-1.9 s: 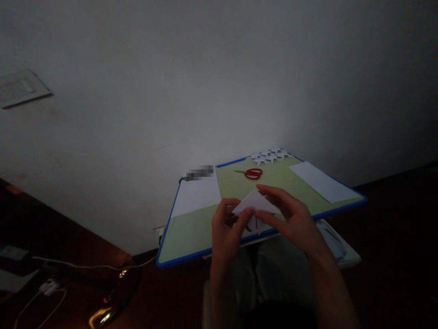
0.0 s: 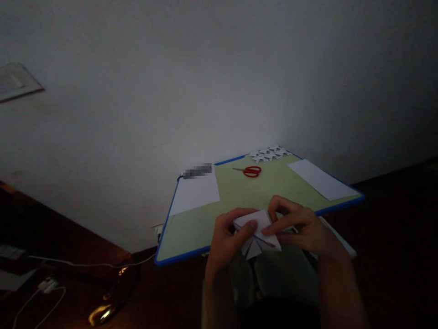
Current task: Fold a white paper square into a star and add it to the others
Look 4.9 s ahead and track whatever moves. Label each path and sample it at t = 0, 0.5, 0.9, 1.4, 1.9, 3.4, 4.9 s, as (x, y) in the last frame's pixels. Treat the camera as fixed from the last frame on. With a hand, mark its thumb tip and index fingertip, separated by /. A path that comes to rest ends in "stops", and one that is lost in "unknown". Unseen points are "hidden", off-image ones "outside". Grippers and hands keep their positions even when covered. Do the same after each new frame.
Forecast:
folded white paper: (259, 232) (259, 212) (257, 212) (258, 215) stops
left hand: (257, 222)/(258, 218) (261, 212)/(254, 200) (253, 204)/(253, 204) (254, 209)/(256, 209) (253, 210)/(256, 209) (249, 211)/(251, 209) (256, 220)/(252, 210)
right hand: (269, 240)/(262, 236) (261, 204)/(261, 195) (258, 205)/(255, 201) (258, 208)/(256, 208) (257, 211)/(257, 209) (260, 216)/(259, 210) (263, 214)/(263, 215)

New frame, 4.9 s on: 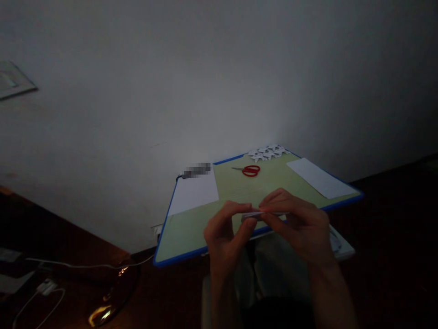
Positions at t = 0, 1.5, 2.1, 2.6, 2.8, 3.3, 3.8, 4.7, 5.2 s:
folded white paper: (259, 215) (257, 214) (256, 215) (254, 206) (251, 211) (255, 197) (241, 196) (245, 198) (241, 195)
left hand: (255, 220)/(251, 211) (248, 211)/(248, 204) (246, 208)/(247, 215) (258, 213)/(254, 209) (255, 216)/(254, 214) (256, 213)/(227, 182) (250, 200)/(245, 197) stops
right hand: (262, 215)/(262, 216) (257, 216)/(263, 218) (255, 211)/(258, 207) (255, 202)/(260, 204) (256, 205)/(255, 200) (266, 192)/(274, 187) (257, 202)/(264, 198) (265, 205)/(257, 207) (261, 204)/(256, 193)

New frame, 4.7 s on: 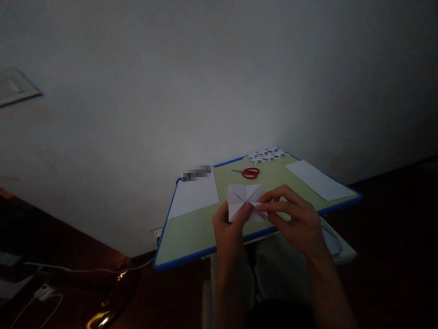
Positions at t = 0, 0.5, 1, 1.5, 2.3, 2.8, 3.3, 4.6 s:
folded white paper: (244, 200) (240, 197) (236, 198) (232, 198) (254, 228) (260, 220) (258, 214) (254, 220)
left hand: (250, 203)/(247, 199) (248, 202)/(244, 198) (242, 199)/(238, 196) (240, 199)/(232, 195) (255, 229)/(257, 224) (258, 223)/(260, 221) (253, 219)/(253, 216) (260, 224)/(261, 218)
right hand: (264, 207)/(256, 210) (260, 206)/(254, 195) (253, 208)/(249, 202) (249, 200)/(252, 190) (259, 227)/(252, 223) (261, 226)/(263, 214) (258, 213)/(259, 204) (264, 214)/(265, 217)

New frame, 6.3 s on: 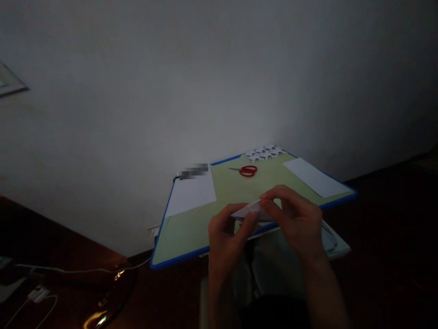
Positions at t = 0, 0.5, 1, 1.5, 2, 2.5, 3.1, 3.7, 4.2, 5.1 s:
folded white paper: (253, 209) (253, 208) (256, 210) (256, 209) (258, 210) (257, 213) (258, 223) (257, 225) (254, 214) (261, 211)
left hand: (258, 214)/(254, 211) (258, 212)/(252, 209) (257, 215)/(253, 202) (253, 209)/(250, 201) (255, 211)/(259, 198) (254, 213)/(258, 205) (251, 214)/(252, 227) (261, 221)/(255, 237) (266, 220)/(260, 212) (264, 230)/(257, 205)
right hand: (262, 201)/(262, 203) (259, 199)/(260, 200) (260, 202)/(258, 201) (257, 202)/(256, 196) (258, 200)/(254, 197) (256, 203)/(252, 200) (256, 206)/(255, 209) (257, 206)/(257, 207) (259, 203)/(257, 202) (259, 195)/(260, 191)

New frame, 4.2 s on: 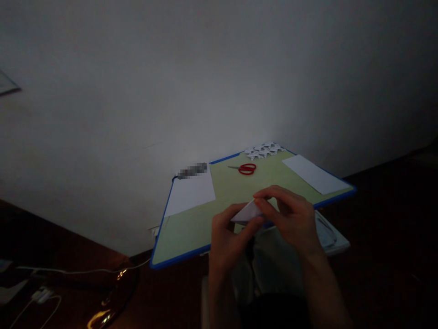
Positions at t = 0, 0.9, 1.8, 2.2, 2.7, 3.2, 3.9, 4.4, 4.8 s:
folded white paper: (252, 213) (258, 210) (248, 213) (248, 219) (257, 235) (256, 235) (246, 221) (249, 222) (245, 229)
left hand: (264, 219)/(258, 210) (262, 229)/(255, 203) (247, 216)/(239, 211) (253, 227)/(250, 221) (262, 241)/(257, 232) (265, 242)/(258, 238) (249, 225)/(245, 224) (250, 223)/(247, 223) (241, 231)/(235, 230)
right hand: (257, 201)/(254, 201) (257, 193)/(258, 189) (250, 221)/(247, 214) (252, 223)/(257, 199) (260, 238)/(260, 233) (258, 239)/(256, 235) (255, 222)/(256, 224) (256, 224)/(255, 223) (252, 231)/(253, 225)

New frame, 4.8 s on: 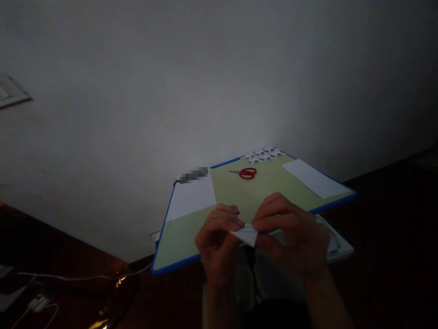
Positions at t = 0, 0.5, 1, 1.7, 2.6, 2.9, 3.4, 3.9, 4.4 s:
folded white paper: (247, 234) (235, 228) (244, 227) (246, 233) (249, 231) (249, 231) (248, 218) (245, 213) (235, 209)
left hand: (244, 236)/(238, 234) (235, 228)/(227, 227) (246, 229)/(240, 226) (248, 236)/(245, 237) (251, 232)/(249, 232) (251, 234)/(250, 233) (253, 223)/(247, 220) (247, 217)/(245, 214) (238, 211)/(236, 209)
right hand: (254, 236)/(256, 229) (245, 235)/(245, 226) (256, 223)/(253, 222) (256, 228)/(253, 228) (259, 225)/(257, 225) (259, 225)/(256, 226) (263, 214)/(263, 214) (259, 209)/(259, 205) (248, 221)/(250, 197)

